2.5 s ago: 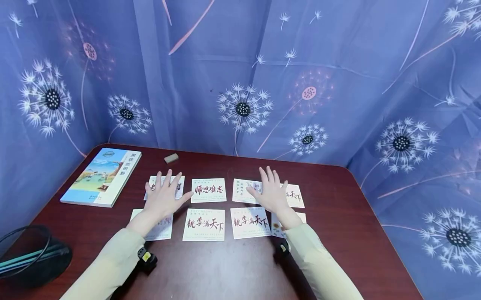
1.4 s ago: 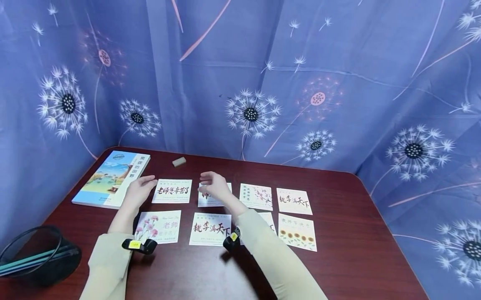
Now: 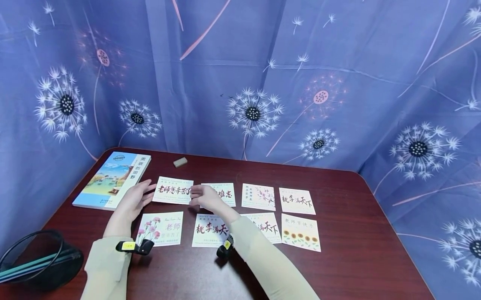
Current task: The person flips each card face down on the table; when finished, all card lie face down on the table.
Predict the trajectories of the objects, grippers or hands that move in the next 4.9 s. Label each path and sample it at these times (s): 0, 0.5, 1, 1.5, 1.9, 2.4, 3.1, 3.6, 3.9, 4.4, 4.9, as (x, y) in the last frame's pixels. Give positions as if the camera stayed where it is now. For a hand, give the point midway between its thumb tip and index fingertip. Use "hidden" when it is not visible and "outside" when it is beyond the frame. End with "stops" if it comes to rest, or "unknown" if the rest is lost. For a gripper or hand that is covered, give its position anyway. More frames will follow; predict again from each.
white card with 老师您辛苦了 calligraphy: (173, 191) (173, 190) (172, 187) (172, 184) (170, 174) (174, 174) (177, 185) (177, 188) (177, 189) (174, 191) (174, 191)
left hand: (151, 180) (159, 181) (159, 180) (156, 175) (156, 165) (161, 166) (160, 176) (160, 178) (161, 179) (167, 178) (194, 186)
right hand: (191, 196) (192, 194) (170, 184) (167, 180) (167, 169) (178, 170) (188, 182) (191, 185) (195, 186) (210, 183) (236, 186)

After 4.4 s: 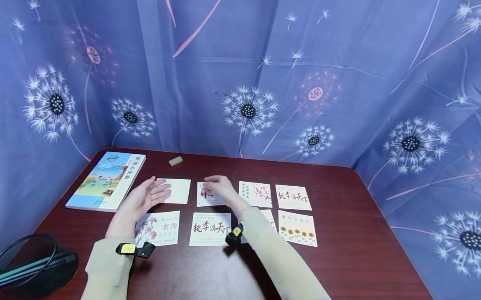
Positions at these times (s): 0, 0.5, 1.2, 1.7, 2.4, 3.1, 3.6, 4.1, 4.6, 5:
white card with 师恩难忘 calligraphy: (214, 193) (214, 193) (214, 193) (215, 190) (215, 189) (214, 180) (213, 179) (214, 186) (215, 191) (214, 192)
left hand: (162, 178) (190, 184) (191, 182) (197, 182) (199, 182) (203, 171) (203, 170) (203, 179) (204, 184) (206, 184)
right hand: (206, 182) (232, 184) (232, 189) (233, 189) (214, 182) (214, 172) (222, 171) (229, 182) (233, 187) (237, 185)

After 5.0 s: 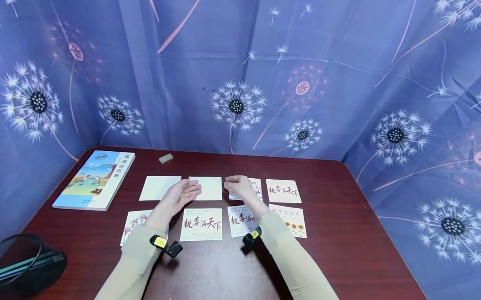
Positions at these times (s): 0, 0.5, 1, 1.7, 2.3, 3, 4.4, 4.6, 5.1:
card with pink blossom branches: (246, 189) (246, 189) (245, 189) (245, 188) (247, 187) (246, 185) (246, 175) (246, 176) (245, 185)
left hand: (196, 180) (220, 179) (226, 176) (226, 178) (231, 179) (232, 178) (241, 166) (243, 168) (237, 177)
right hand: (227, 181) (254, 179) (264, 184) (263, 184) (263, 184) (243, 175) (254, 166) (258, 168) (259, 178)

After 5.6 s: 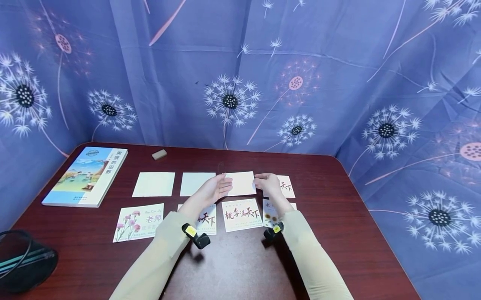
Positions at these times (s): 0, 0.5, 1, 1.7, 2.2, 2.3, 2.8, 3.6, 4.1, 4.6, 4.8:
white card with 桃李满天下 calligraphy: (278, 186) (278, 186) (278, 186) (277, 186) (277, 185) (277, 185) (278, 184) (277, 183) (275, 181) (277, 173) (275, 172)
left hand: (231, 177) (238, 175) (258, 175) (262, 174) (261, 175) (261, 174) (262, 174) (265, 176) (264, 173) (270, 166) (270, 166)
right hand: (256, 178) (263, 177) (287, 177) (295, 183) (295, 184) (295, 185) (295, 186) (283, 178) (274, 176) (276, 166) (274, 166)

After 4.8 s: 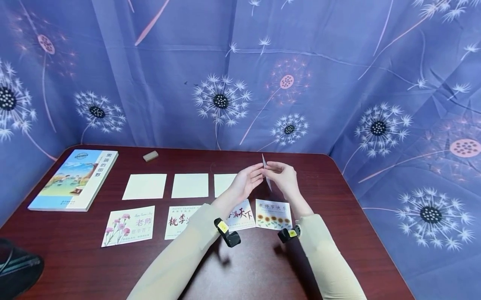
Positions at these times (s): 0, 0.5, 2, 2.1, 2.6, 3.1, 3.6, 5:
white card with 桃李满天下 calligraphy: (267, 172) (266, 172) (269, 183) stops
left hand: (262, 165) (261, 165) (253, 181) (253, 182) (252, 181) (226, 181) (164, 187) (101, 206)
right hand: (266, 166) (269, 166) (285, 183) (285, 183) (285, 179) (253, 178) (190, 192) (153, 215)

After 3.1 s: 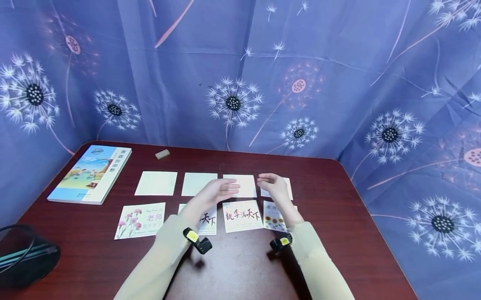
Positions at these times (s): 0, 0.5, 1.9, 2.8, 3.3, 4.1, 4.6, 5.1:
card with pink carnations: (141, 220) (141, 220) (141, 219) (140, 218) (137, 216) (140, 205) stops
left hand: (236, 181) (175, 184) (115, 200) (124, 201) (127, 199) (121, 186) (127, 181) (130, 183)
right hand: (262, 179) (200, 191) (164, 211) (163, 211) (141, 213) (135, 196) (140, 189) (156, 192)

